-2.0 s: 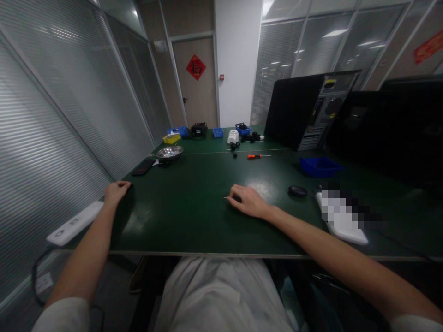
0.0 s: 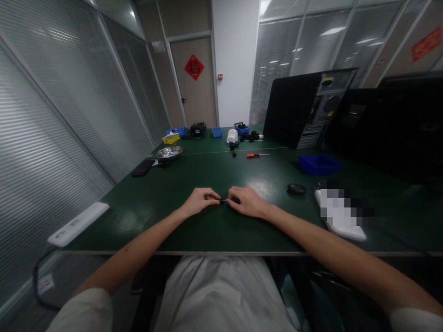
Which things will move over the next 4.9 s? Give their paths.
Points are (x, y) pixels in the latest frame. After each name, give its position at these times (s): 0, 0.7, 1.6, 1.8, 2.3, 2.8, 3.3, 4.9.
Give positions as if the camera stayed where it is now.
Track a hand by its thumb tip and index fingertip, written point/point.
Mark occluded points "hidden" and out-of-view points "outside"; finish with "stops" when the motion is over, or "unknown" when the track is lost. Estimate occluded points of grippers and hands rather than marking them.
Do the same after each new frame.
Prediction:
small black plastic part: (221, 202) (223, 202) (221, 200) (221, 199) (222, 201) (163, 181) hidden hidden
left hand: (220, 203)/(221, 200) (220, 203)/(222, 200) (221, 196)/(223, 197) (219, 196)/(223, 198) (220, 202)/(224, 199) (162, 184)/(164, 180) (134, 184)/(135, 182) (131, 186)/(133, 184)

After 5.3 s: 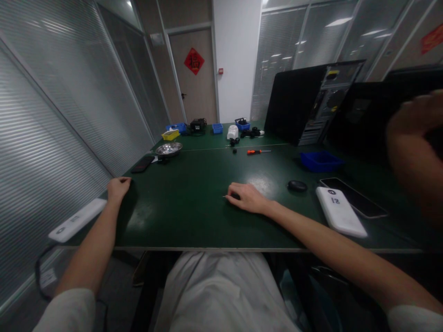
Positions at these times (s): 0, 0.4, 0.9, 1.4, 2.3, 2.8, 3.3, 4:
small black plastic part: hidden hidden hidden (173, 181) (220, 196) stops
left hand: (131, 181)/(130, 180) (131, 181)/(130, 181) (131, 182)/(130, 181) (173, 181)/(173, 181) (216, 195)/(224, 190) (221, 199)/(224, 196) stops

